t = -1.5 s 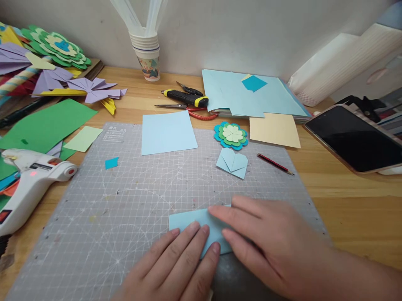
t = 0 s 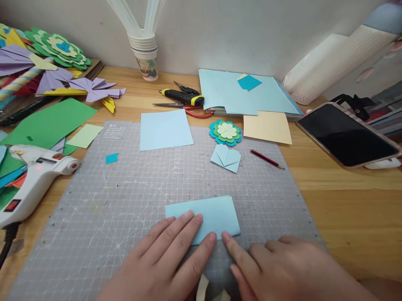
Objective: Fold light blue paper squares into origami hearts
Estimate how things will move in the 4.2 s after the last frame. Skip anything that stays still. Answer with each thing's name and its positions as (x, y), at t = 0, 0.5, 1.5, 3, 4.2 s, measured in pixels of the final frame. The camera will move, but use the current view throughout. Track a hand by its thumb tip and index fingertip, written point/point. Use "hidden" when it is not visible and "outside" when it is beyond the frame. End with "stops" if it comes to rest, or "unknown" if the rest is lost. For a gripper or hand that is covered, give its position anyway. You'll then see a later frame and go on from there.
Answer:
light blue origami paper square: (203, 220) (201, 220) (200, 227) (195, 238) (196, 222)
left hand: (176, 262)/(212, 238) (165, 280)/(184, 255) (184, 242)/(190, 208) (175, 280)/(190, 269) (184, 254)/(199, 231)
right hand: (235, 260)/(223, 238) (263, 275)/(232, 245) (222, 233)/(214, 209) (225, 252)/(222, 254) (216, 203)/(212, 200)

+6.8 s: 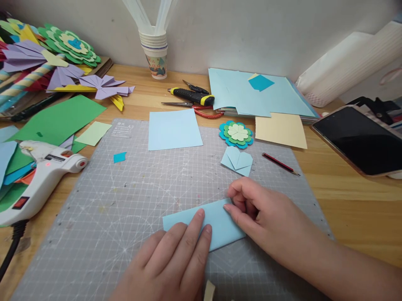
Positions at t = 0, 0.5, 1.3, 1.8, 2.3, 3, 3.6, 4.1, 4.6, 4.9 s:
light blue origami paper square: (205, 227) (205, 225) (205, 226) (206, 226) (205, 226) (205, 226) (208, 225) (206, 229) (205, 235) (206, 232)
left hand: (198, 258)/(209, 234) (197, 259)/(210, 235) (197, 258)/(210, 234) (196, 259)/(210, 234) (197, 258)/(210, 233) (193, 259)/(209, 231) (190, 264)/(207, 226) (204, 298)/(212, 259) (170, 278)/(161, 256) (189, 252)/(188, 207)
right hand: (235, 206)/(233, 204) (243, 204)/(236, 206) (244, 204)/(228, 206) (245, 205)/(228, 205) (245, 205)/(228, 205) (243, 210)/(226, 212) (228, 281)/(212, 251) (260, 271)/(238, 243) (253, 251)/(260, 267) (221, 244)/(215, 197)

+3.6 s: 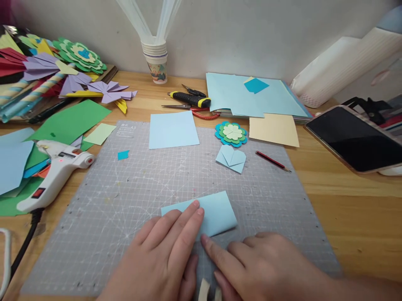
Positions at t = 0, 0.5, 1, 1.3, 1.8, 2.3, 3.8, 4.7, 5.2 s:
light blue origami paper square: (202, 216) (200, 219) (198, 223) (200, 221) (204, 235) (203, 244) (190, 215) (214, 271) (224, 287)
left hand: (184, 248)/(200, 215) (196, 276)/(204, 244) (166, 259)/(159, 240) (185, 240)/(184, 199) (173, 250)/(187, 250) (180, 250)/(171, 274) (156, 226)/(166, 220) (151, 299)/outside unknown
right hand: (218, 264)/(206, 239) (249, 258)/(230, 232) (242, 238)/(248, 253) (214, 232)/(208, 189) (231, 219)/(228, 235) (227, 246)/(230, 254) (237, 224)/(199, 220) (245, 233)/(252, 255) (234, 242)/(246, 260)

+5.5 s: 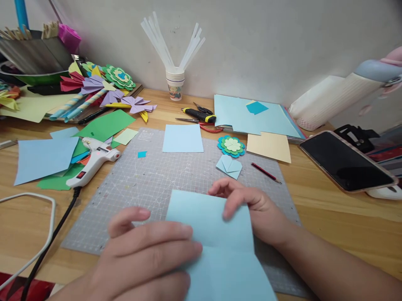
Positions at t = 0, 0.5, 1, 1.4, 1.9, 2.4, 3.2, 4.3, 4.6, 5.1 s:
light blue origami paper square: (210, 246) (189, 219) (190, 202) (187, 201) (188, 206) (188, 201) stops
right hand: (221, 213)/(225, 221) (223, 251)/(211, 250) (223, 212)/(212, 216) (207, 227)/(196, 219) (209, 227)/(202, 230) (210, 221)/(207, 229) (213, 207)/(217, 215) stops

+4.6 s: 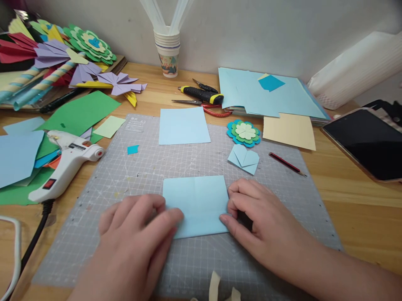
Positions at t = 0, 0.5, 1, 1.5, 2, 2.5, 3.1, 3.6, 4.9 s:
light blue origami paper square: (196, 207) (194, 204) (196, 204) (197, 205) (197, 206) (199, 209) (217, 199) (208, 213) (200, 204)
left hand: (167, 228)/(178, 219) (157, 244)/(198, 221) (163, 243)/(199, 220) (164, 242)/(201, 222) (163, 270)/(183, 241) (181, 247)/(176, 238) (191, 219)/(203, 216) (175, 207)/(165, 188) (177, 257)/(204, 243)
right hand: (228, 212)/(235, 223) (227, 212)/(234, 223) (204, 274)/(198, 237) (243, 249)/(238, 250) (239, 251)/(241, 257) (234, 231)/(253, 251) (270, 230)/(286, 210) (244, 233)/(213, 231) (219, 214)/(228, 220)

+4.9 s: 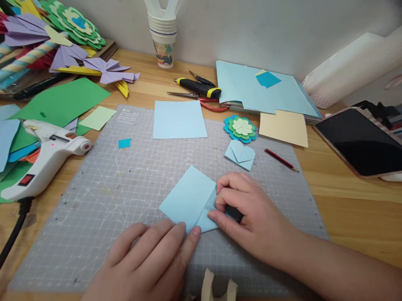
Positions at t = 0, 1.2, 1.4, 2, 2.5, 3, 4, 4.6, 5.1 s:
left hand: (172, 255)/(200, 240) (185, 257)/(199, 237) (183, 258)/(197, 241) (183, 257)/(197, 240) (176, 257)/(194, 239) (183, 267)/(196, 250) (189, 266)/(200, 243) (206, 262)/(212, 235) (191, 244)/(196, 240)
right hand: (214, 210)/(223, 216) (217, 206)/(223, 215) (217, 205)/(224, 214) (217, 205)/(222, 213) (218, 204)/(223, 214) (218, 203)/(224, 215) (215, 263)/(199, 232) (255, 254)/(232, 224) (223, 231)/(220, 211)

